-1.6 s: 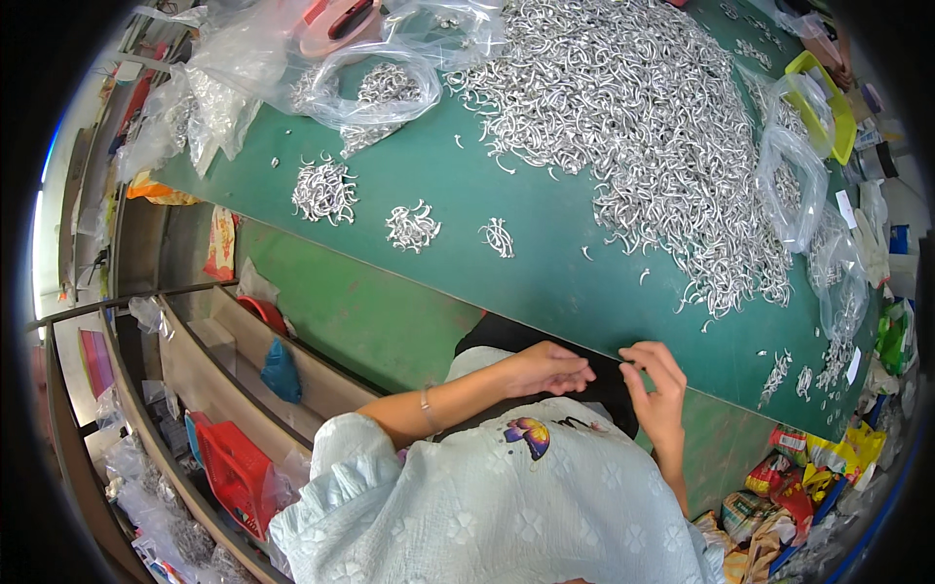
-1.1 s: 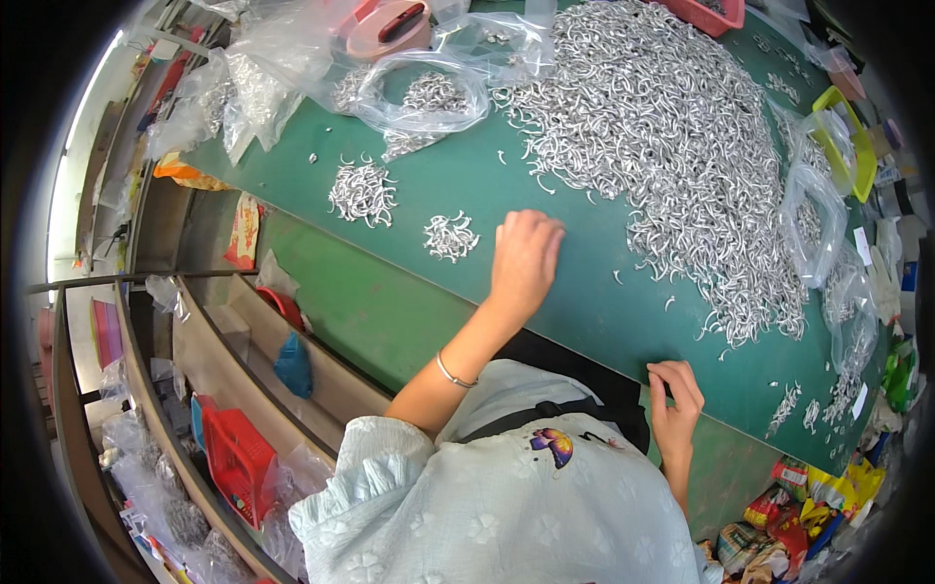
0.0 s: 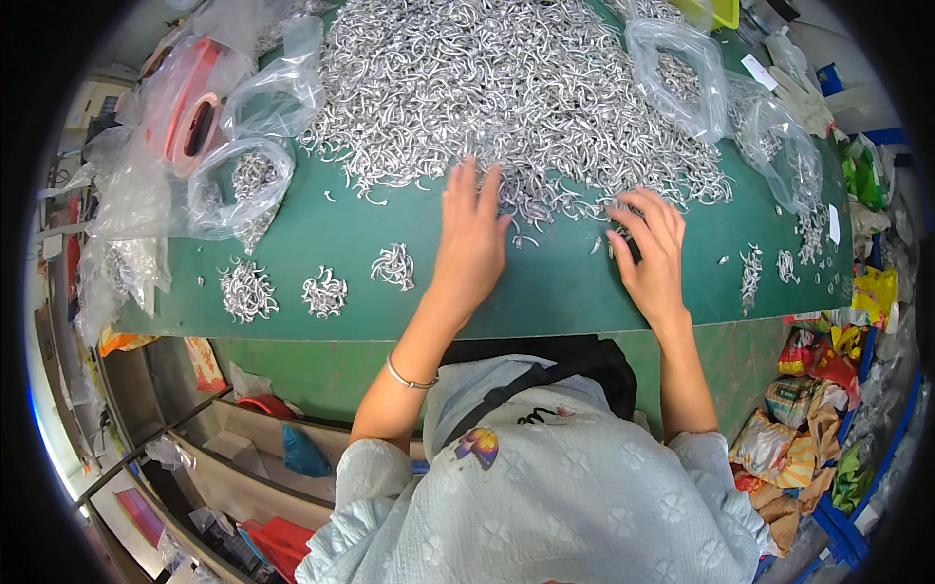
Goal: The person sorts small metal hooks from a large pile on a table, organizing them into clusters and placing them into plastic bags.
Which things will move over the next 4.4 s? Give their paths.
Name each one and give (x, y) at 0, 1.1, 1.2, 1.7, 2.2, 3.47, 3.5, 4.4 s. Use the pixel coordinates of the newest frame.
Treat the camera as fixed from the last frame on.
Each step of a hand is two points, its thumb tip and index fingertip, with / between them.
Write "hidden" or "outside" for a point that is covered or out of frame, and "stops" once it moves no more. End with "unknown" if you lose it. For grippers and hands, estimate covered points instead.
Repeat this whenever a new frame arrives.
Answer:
left hand: (503, 222)/(503, 170) (460, 266)/(470, 225) (454, 268)/(440, 228) (432, 272)/(433, 251) (423, 270)/(430, 250) (515, 293)/(520, 275) stops
right hand: (607, 238)/(608, 211) (529, 262)/(529, 208) (517, 270)/(507, 215) (570, 251)/(564, 228) (578, 251)/(570, 228) (523, 252)/(524, 244) (522, 267)/(522, 262) (536, 264)/(535, 254)

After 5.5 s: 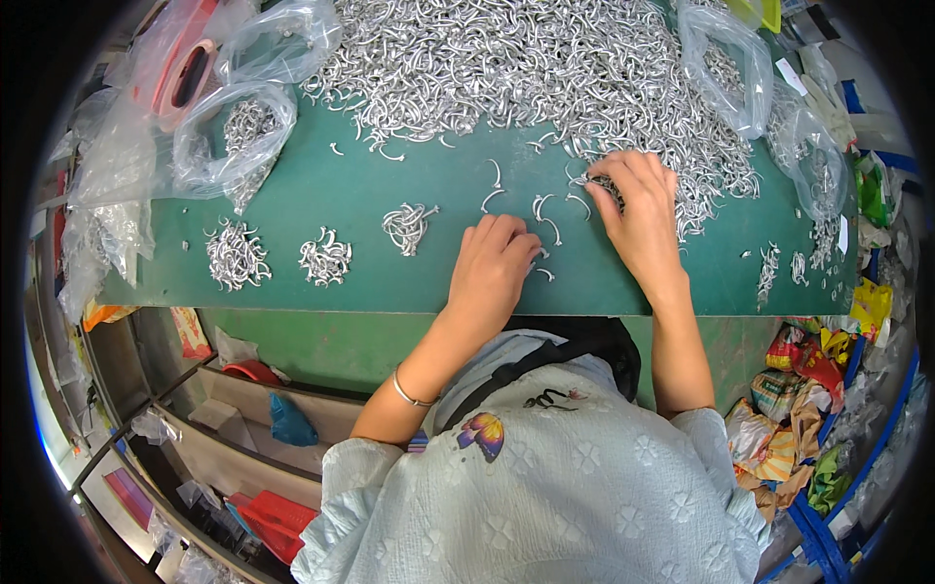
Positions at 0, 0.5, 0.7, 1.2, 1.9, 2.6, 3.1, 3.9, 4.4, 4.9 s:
left hand: (529, 256)/(538, 241) (528, 211)/(541, 195) (511, 227)/(519, 217) (554, 286)/(563, 265) (550, 303)/(559, 287) (504, 239)/(507, 222) (540, 263)/(551, 249) (546, 265)/(551, 232) (498, 260)/(513, 236) (506, 266)/(514, 250)
right hand: (590, 192)/(594, 178) (597, 182)/(598, 171) (596, 195)/(596, 180) (567, 220)/(572, 177) (554, 254)/(558, 242) (570, 254)/(579, 249) (575, 176)/(578, 164) (569, 223)/(575, 215) (546, 227)/(552, 217) (561, 260)/(564, 249)

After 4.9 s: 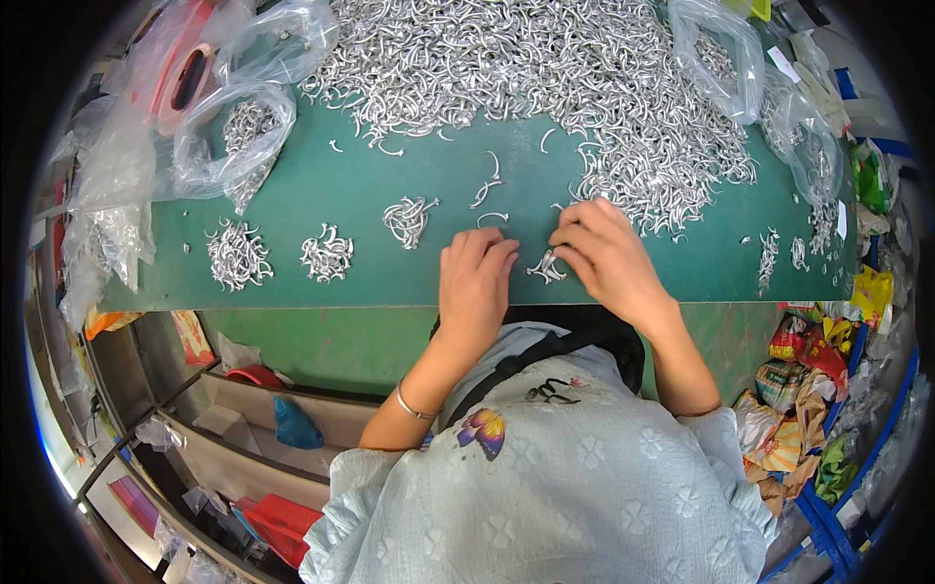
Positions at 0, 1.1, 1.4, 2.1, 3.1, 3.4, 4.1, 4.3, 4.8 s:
small bunch of short metal hooks: (546, 267) (565, 262) (679, 266) (755, 246) (752, 268) stops
loose clump of silver hooks: hidden hidden hidden (628, 186) (575, 167) (561, 164) (555, 173) stops
left hand: (507, 258)/(514, 241) (490, 286)/(499, 259) (493, 282)/(503, 257) (612, 251)/(640, 225) (534, 292)/(554, 277) (533, 291)/(553, 279) (546, 282)/(564, 267) (545, 277)/(560, 258) (571, 282)/(586, 262)
right hand: (562, 250)/(564, 239) (538, 276)/(543, 265) (645, 264)/(658, 262) (715, 238)/(732, 229) (553, 202)/(577, 154) (531, 218)/(524, 177) (647, 240)/(652, 241) (586, 261)/(592, 257) (682, 226)/(687, 217)

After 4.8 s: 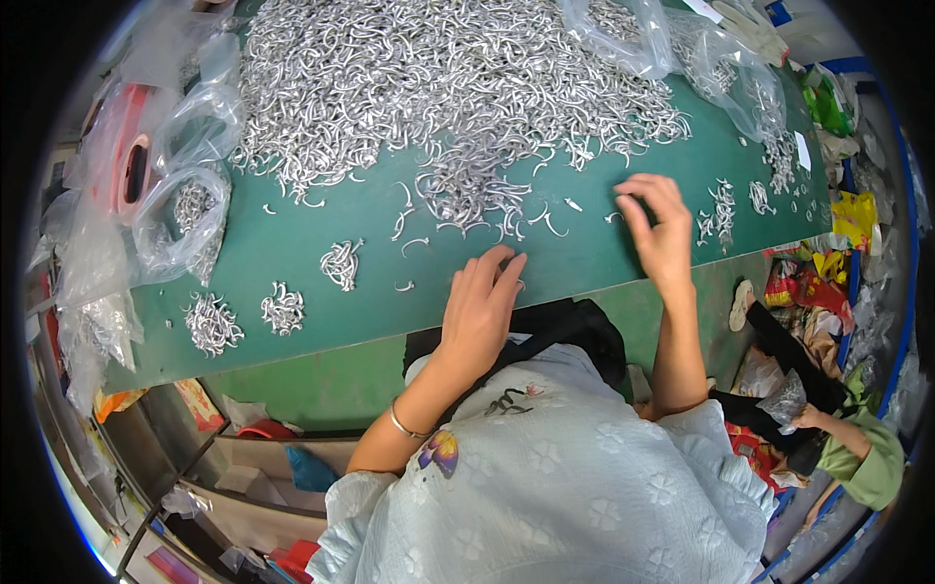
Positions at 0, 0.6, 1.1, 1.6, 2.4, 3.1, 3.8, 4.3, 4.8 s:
left hand: (513, 287)/(521, 264) (511, 293)/(510, 260) (515, 291)/(525, 268) (499, 302)/(501, 281) (505, 304)/(515, 289) (506, 300)/(515, 274) (504, 302)/(504, 279) (502, 301)/(499, 272) (503, 300)/(500, 269)
right hand: (618, 202)/(621, 192) (536, 257)/(535, 251) (590, 227)/(594, 225) (556, 243)/(562, 233) (523, 233)/(527, 225) (523, 260)/(517, 244) (514, 234)/(519, 218) (519, 234)/(524, 219) (526, 229)/(532, 220)

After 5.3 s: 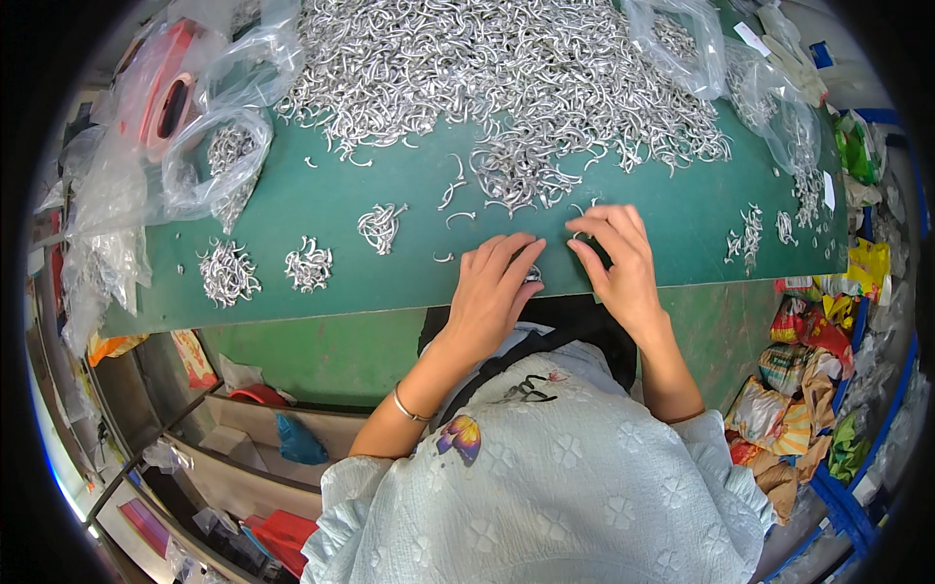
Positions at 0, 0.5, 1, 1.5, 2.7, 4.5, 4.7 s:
handful of curved metal hooks: (532, 274) (521, 273) (507, 310) (381, 337) hidden hidden hidden
left hand: (535, 288)/(540, 242) (518, 327)/(538, 330) (510, 293)/(527, 295) (357, 307)/(382, 324) (532, 284)/(539, 264) (523, 285)/(535, 268) (523, 294)/(537, 272)
right hand: (569, 249)/(568, 234) (521, 288)/(514, 246) (516, 336)/(508, 328) (551, 276)/(549, 271) (578, 233)/(594, 213) (572, 198)/(582, 181) (594, 191)/(597, 183)

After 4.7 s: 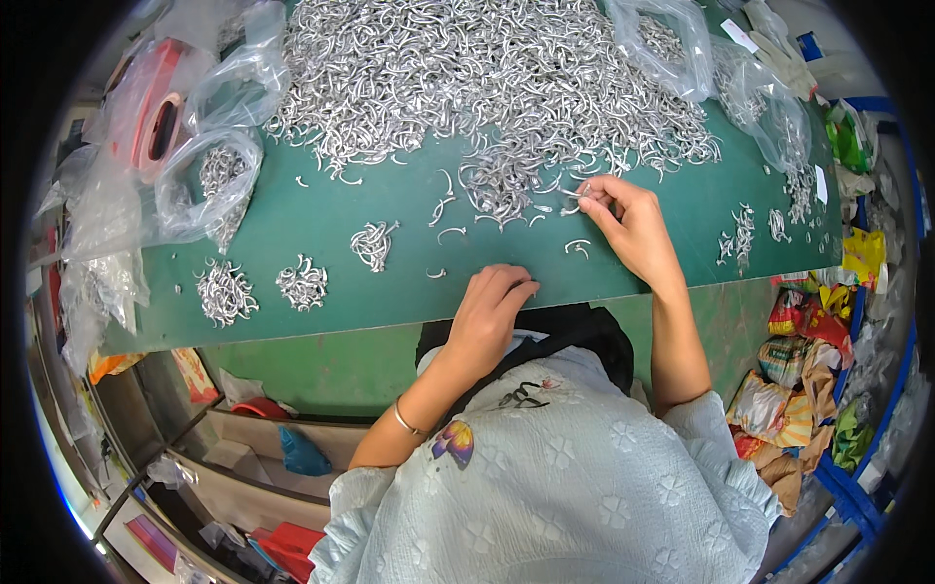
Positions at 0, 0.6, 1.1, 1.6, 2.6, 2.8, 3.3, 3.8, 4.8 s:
right hand: (584, 199)/(587, 191) (602, 207)/(612, 196) (581, 218)/(589, 208) (587, 202)/(594, 191) (595, 246)/(602, 236) (581, 251)/(590, 239) (590, 238)/(598, 229) (657, 218)/(667, 209) (545, 272)/(545, 265)

